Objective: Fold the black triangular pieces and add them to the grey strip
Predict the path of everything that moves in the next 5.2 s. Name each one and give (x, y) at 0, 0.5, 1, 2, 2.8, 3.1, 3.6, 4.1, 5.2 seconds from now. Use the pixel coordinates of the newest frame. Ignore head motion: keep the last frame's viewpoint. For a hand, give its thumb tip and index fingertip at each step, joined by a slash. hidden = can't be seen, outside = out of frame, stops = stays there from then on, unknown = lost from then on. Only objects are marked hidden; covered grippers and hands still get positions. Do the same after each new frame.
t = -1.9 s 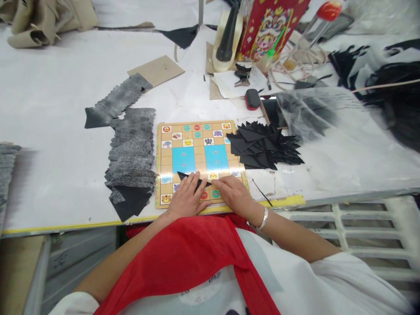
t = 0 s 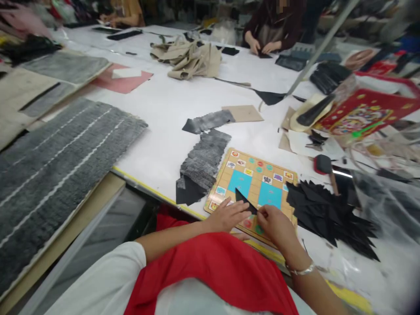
black triangular fabric piece: (245, 202) (285, 218) (285, 218) (285, 218) (285, 218) (285, 218) (285, 218) (285, 218) (278, 226)
black triangular fabric piece: hidden hidden hidden (189, 184) (239, 197) (249, 203) (255, 205) (251, 188) (250, 207)
black triangular fabric piece: hidden hidden hidden (197, 186) (244, 189) (249, 191) (253, 198) (300, 191) (242, 171)
left hand: (248, 235)/(250, 213) (187, 202)/(190, 199) (188, 201)/(190, 198) (195, 196)/(197, 186) (231, 194)/(226, 180) (248, 193)/(241, 200) (257, 193)/(247, 201) (252, 173)/(243, 184) (242, 217)/(245, 213)
right hand: (262, 211)/(261, 215) (212, 195)/(210, 191) (195, 188)/(198, 189) (200, 181)/(200, 185) (263, 190)/(261, 196) (262, 194)/(261, 185) (276, 189)/(280, 178) (355, 187)/(341, 191) (281, 221)/(281, 218)

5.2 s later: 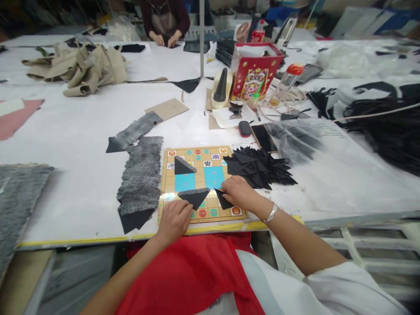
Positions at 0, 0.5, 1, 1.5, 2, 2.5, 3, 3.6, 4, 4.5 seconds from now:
black triangular fabric piece: (195, 198) (187, 196) (185, 200) (184, 201) (185, 202) (185, 201) (184, 201) (188, 201) (190, 203) (194, 202)
left hand: (190, 211)/(193, 205) (182, 212)/(183, 201) (182, 211)/(181, 203) (181, 210)/(178, 199) (182, 206)/(178, 191) (183, 206)/(176, 192) (184, 205)/(180, 189) (187, 208)/(183, 192) (193, 211)/(187, 191) (198, 217)/(192, 194)
right hand: (224, 195)/(223, 192) (201, 184)/(199, 182) (184, 194)/(186, 191) (184, 196)/(182, 194) (186, 197)/(181, 193) (186, 198)/(181, 194) (187, 198)/(182, 193) (199, 205)/(193, 199) (198, 205)/(194, 200) (203, 206)/(198, 200)

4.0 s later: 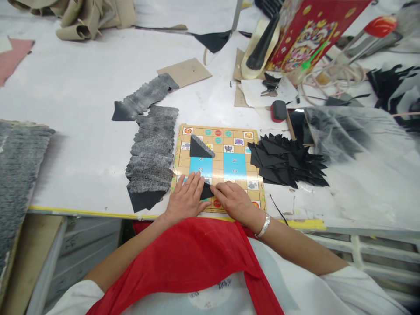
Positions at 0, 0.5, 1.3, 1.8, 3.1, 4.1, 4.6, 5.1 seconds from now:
black triangular fabric piece: (206, 191) (209, 190) (206, 187) (206, 187) (292, 157) (252, 169) stops
black triangular fabric piece: (199, 149) (199, 149) (199, 149) (199, 149) (201, 149) (215, 191) (216, 189) (209, 190)
left hand: (210, 201)/(206, 179) (214, 208)/(209, 182) (216, 214)/(219, 189) (217, 213)/(215, 185) (204, 166)/(201, 156) (209, 202)/(207, 189) stops
right hand: (216, 196)/(211, 189) (222, 197)/(216, 190) (235, 197)/(228, 189) (228, 206)/(221, 194) (295, 164)/(291, 160) (264, 158)/(259, 153) (240, 171)/(235, 166) (211, 185)/(214, 182)

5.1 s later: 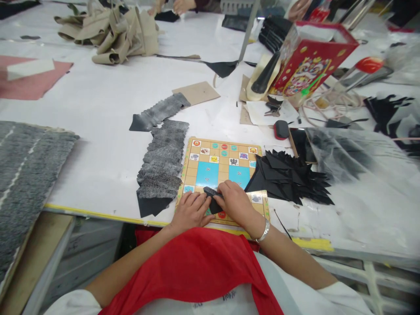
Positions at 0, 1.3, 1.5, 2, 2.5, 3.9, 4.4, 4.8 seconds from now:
black triangular fabric piece: (213, 200) (210, 201) (210, 201) (212, 203) (215, 202) (219, 205) (219, 207) (220, 210)
left hand: (213, 215)/(211, 198) (210, 207)/(208, 189) (211, 208)/(207, 189) (206, 202)/(211, 188) (212, 206)/(212, 190) (223, 228)/(225, 204) (222, 235)/(229, 207) (220, 234)/(228, 207)
right hand: (216, 195)/(219, 193) (213, 201)/(210, 192) (213, 201)/(210, 193) (214, 198)/(210, 193) (225, 207)/(219, 199) (233, 221)/(230, 212) (245, 221)/(237, 209) (240, 230)/(233, 216)

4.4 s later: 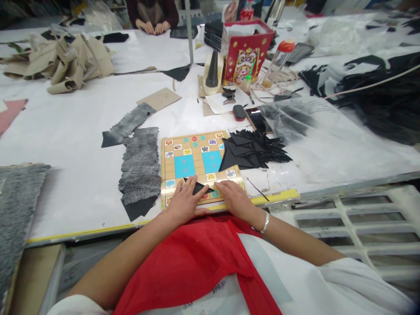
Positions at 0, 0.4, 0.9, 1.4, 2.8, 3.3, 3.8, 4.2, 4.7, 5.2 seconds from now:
black triangular fabric piece: (199, 187) (200, 190) (198, 189) (194, 193) (257, 146) hidden hidden hidden hidden hidden
black triangular fabric piece: (139, 207) (139, 207) (139, 207) (139, 207) (139, 207) (139, 207) (136, 202) (169, 157) (188, 189) (187, 188)
left hand: (208, 211)/(208, 185) (206, 210)/(207, 186) (204, 206)/(198, 183) (194, 202)/(187, 183) (197, 201)/(195, 187) (136, 227)/(138, 222) (129, 214)/(129, 208) (134, 207)/(130, 205) (180, 198)/(182, 193) (186, 197)/(183, 188)
right hand: (222, 191)/(214, 184) (221, 201)/(213, 191) (226, 195)/(218, 189) (203, 198)/(205, 190) (259, 146)/(256, 144) (142, 214)/(145, 211) (133, 203)/(137, 206) (169, 154)/(170, 159) (185, 185)/(188, 187) (184, 184)/(187, 182)

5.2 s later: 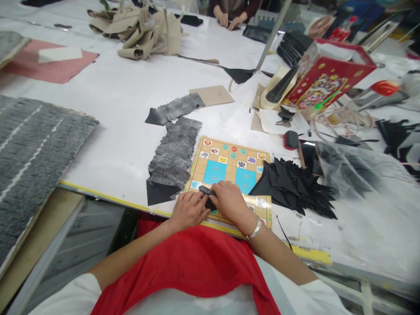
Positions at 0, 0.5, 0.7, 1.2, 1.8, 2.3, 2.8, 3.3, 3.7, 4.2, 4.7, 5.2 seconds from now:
left hand: (209, 209)/(208, 197) (206, 209)/(206, 194) (201, 200)/(203, 194) (196, 192)/(197, 191) (201, 197)/(201, 187) (201, 198)/(195, 184) (204, 201)/(205, 193) (206, 205)/(209, 192) (211, 212)/(209, 192) (213, 221)/(214, 197) (218, 225)/(219, 200) (217, 226)/(221, 203)
right hand: (210, 195)/(214, 193) (213, 196)/(208, 191) (212, 198)/(206, 191) (210, 194)/(206, 191) (211, 198)/(206, 191) (209, 198)/(205, 191) (218, 203)/(212, 197) (220, 209)/(215, 202) (223, 210)/(218, 203) (223, 214)/(220, 205) (226, 216)/(222, 207) (233, 213)/(230, 202)

